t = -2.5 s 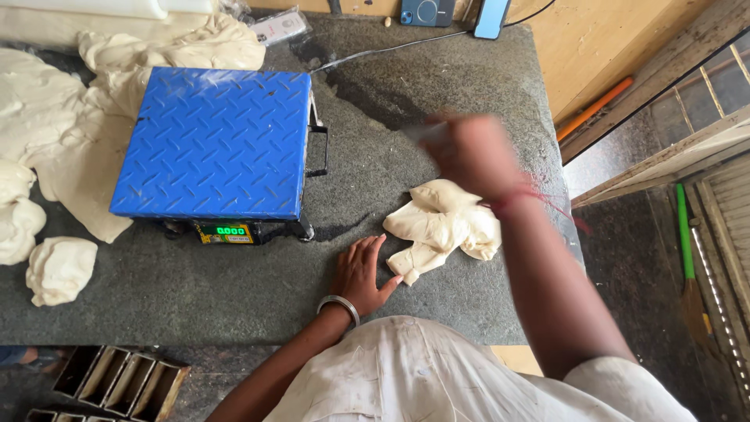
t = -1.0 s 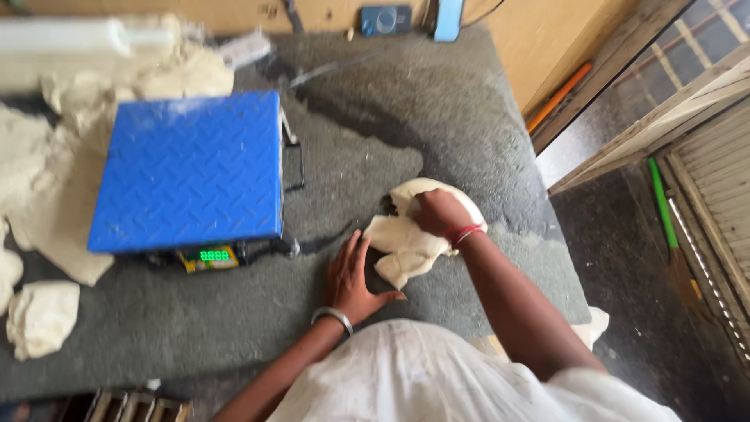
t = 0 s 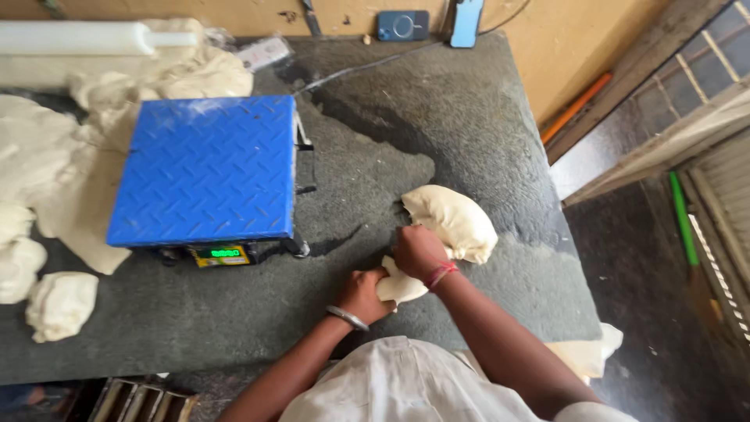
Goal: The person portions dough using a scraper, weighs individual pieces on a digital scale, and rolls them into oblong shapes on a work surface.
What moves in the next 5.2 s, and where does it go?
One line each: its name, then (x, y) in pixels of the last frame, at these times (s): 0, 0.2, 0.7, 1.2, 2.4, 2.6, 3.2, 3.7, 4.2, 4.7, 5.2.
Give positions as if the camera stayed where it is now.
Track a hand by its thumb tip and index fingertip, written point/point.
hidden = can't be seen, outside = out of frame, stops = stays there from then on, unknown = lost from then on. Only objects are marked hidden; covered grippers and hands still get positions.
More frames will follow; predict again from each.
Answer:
gray dough scraper: (404, 267) (400, 274) (415, 277) (491, 207) (444, 267) (478, 240) (451, 231) (469, 289) (475, 291) (483, 235) (427, 220)
folded dough portion: (400, 284) (348, 263) (227, 195) (206, 209) stops
small dough bit: hidden hidden hidden hidden hidden hidden (391, 267) (395, 259) (216, 184) (211, 196) (211, 196)
left hand: (394, 303)/(391, 280) (349, 283)/(341, 258) (237, 225)/(203, 195) (391, 312)/(374, 259) (389, 311)/(377, 262) (380, 316)/(365, 261) (388, 320)/(364, 258) (392, 262)/(392, 248) (227, 207)/(233, 190) (365, 299)/(343, 251) (381, 302)/(350, 251)
right hand: (396, 249)/(401, 245) (394, 258)/(405, 249) (403, 258)/(414, 247) (481, 203)/(500, 206) (437, 260)/(447, 251) (486, 232)/(485, 224) (457, 207)/(456, 210) (468, 268)/(478, 267) (471, 268)/(477, 263) (476, 227)/(503, 239) (437, 198)/(438, 204)

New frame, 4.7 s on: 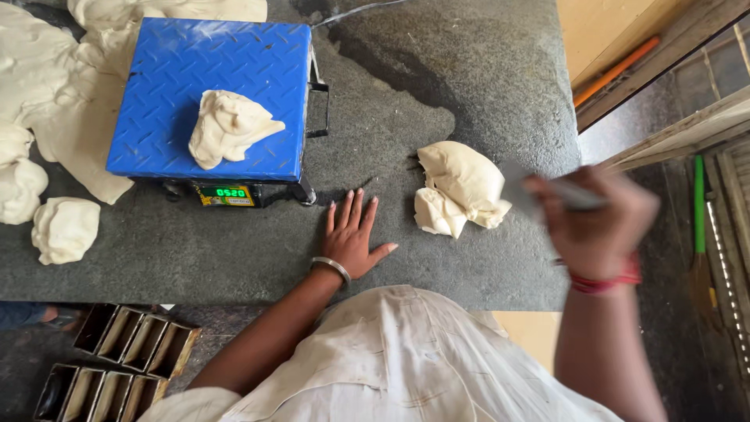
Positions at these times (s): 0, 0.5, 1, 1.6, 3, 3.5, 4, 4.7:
gray dough scraper: (539, 193) (469, 172) (475, 203) (504, 228) (495, 255) (487, 242) (497, 244) (515, 249)
folded dough portion: (231, 128) (231, 128) (231, 128) (231, 128) (232, 109) outside outside hidden
small dough chunk: (438, 212) (438, 212) (438, 212) (438, 212) (438, 212) (438, 212) (438, 212) (464, 206)
left hand: (392, 247)/(375, 196) (408, 252)/(382, 197) (410, 258)/(388, 205) (380, 229)/(389, 215) (338, 121)/(319, 94) outside (126, 137)/(115, 131) (477, 213)/(470, 192)
right hand: (533, 184)/(562, 200) (485, 149)/(484, 156) (469, 199)/(488, 197) (511, 201)/(510, 202) (493, 225)/(501, 232) (490, 209)/(494, 211) unknown

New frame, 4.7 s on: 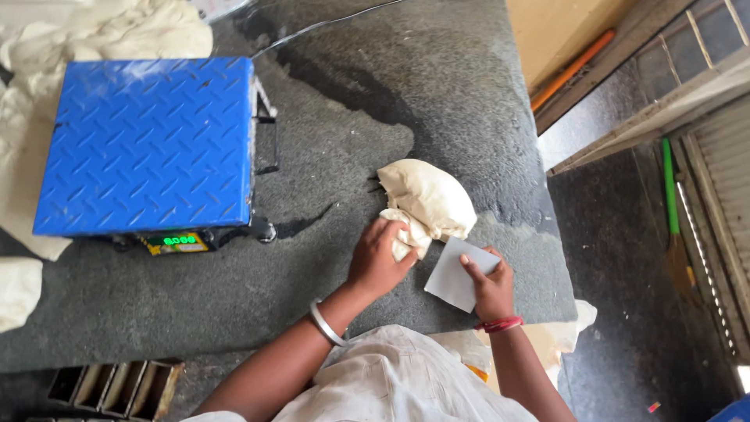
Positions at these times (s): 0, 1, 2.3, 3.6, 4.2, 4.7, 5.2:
gray dough scraper: (459, 273) (490, 272) hidden (409, 270) (415, 283) (420, 288) (423, 281)
large dough lump: (429, 196) (421, 263) (428, 221) stops
smooth dough portion: hidden hidden hidden (260, 243) (157, 195) stops
left hand: (415, 246)/(405, 226) (405, 289)/(393, 237) (399, 249)/(386, 234) (226, 250)/(227, 221) (277, 282)/(276, 272) (314, 306)/(291, 259) (315, 303)/(292, 258)
right hand: (462, 257)/(470, 260) (497, 256)/(503, 252) (391, 215)/(397, 212) (403, 244)/(411, 233) (408, 261)/(420, 248) (406, 266)/(414, 261) (413, 258)/(417, 258)

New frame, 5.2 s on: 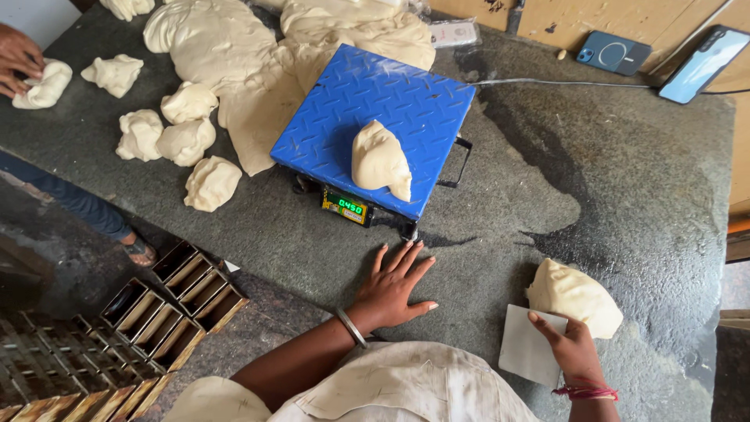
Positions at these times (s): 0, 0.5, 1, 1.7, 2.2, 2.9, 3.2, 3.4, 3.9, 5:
gray dough scraper: (531, 345) (528, 344) (527, 346) (547, 121) (543, 117) (608, 211) (578, 291) (572, 359) hidden outside
left hand: (433, 308)/(431, 258) (432, 307)/(429, 257) (433, 305)/(429, 272) (561, 106)/(549, 103) (562, 107)/(549, 107) (602, 235)/(592, 229) (588, 315)/(576, 298) (596, 389)/(580, 365) outside outside
right hand: (532, 318)/(532, 320) (529, 317)/(530, 319) (519, 320)/(527, 321) (542, 125)/(527, 120) (554, 123)/(536, 117) (576, 237)/(563, 227) (583, 305)/(556, 274) (604, 367)/(569, 328) outside outside

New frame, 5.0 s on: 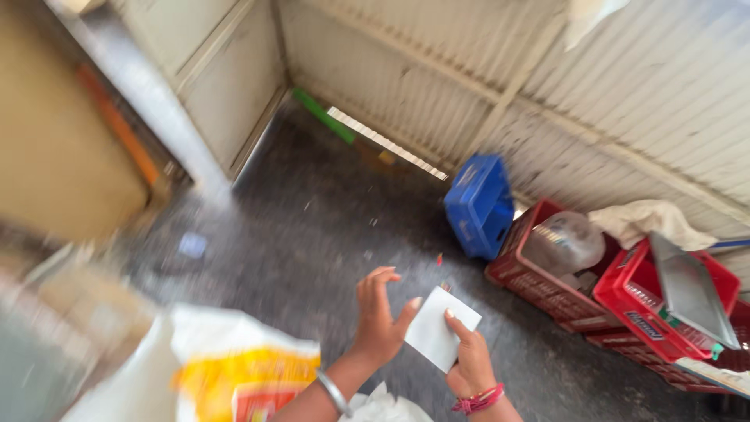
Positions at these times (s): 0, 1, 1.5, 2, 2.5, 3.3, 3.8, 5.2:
gray dough scraper: (442, 328) (568, 116) (536, 167) (513, 177) (427, 176) (326, 393) outside outside
left hand: (415, 300)/(393, 272) outside outside outside (438, 165)/(434, 167) outside outside outside
right hand: (451, 314)/(441, 309) (583, 110)/(573, 111) (544, 161)/(540, 162) (527, 163)/(523, 160) (423, 168)/(422, 177) (309, 393)/(311, 391) outside outside

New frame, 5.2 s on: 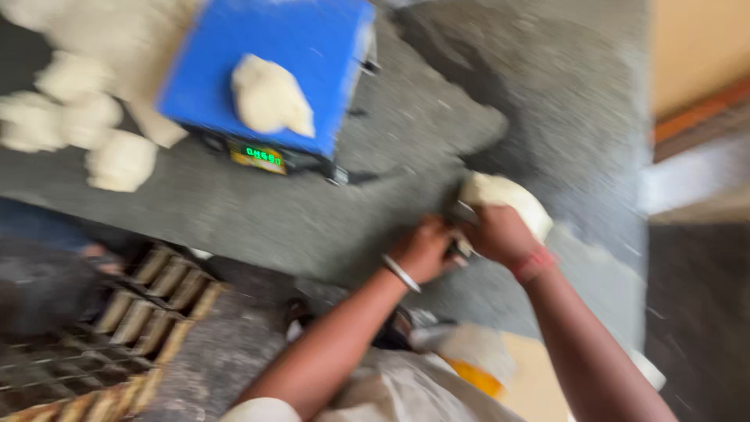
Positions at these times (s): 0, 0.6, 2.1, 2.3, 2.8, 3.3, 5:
gray dough scraper: (463, 215) (463, 209) (486, 260) (483, 258) (488, 262) (477, 264) (649, 110)
large dough lump: (510, 204) (510, 204) (510, 204) (510, 204) (510, 204) (510, 204) (489, 223)
smooth dough portion: (271, 97) (271, 97) (271, 97) (271, 97) (289, 122) outside hidden
left hand: (459, 265)/(458, 238) (456, 257)/(456, 241) (407, 281)/(411, 217) (404, 283)/(412, 220) (315, 132)/(294, 107) (47, 25)/outside (467, 224)/(462, 197)
right hand: (459, 226)/(470, 216) (451, 200)/(470, 190) (485, 268)/(495, 265) (479, 260)/(492, 260) (480, 253)/(491, 250) (473, 250)/(485, 243) (636, 103)/(647, 98)

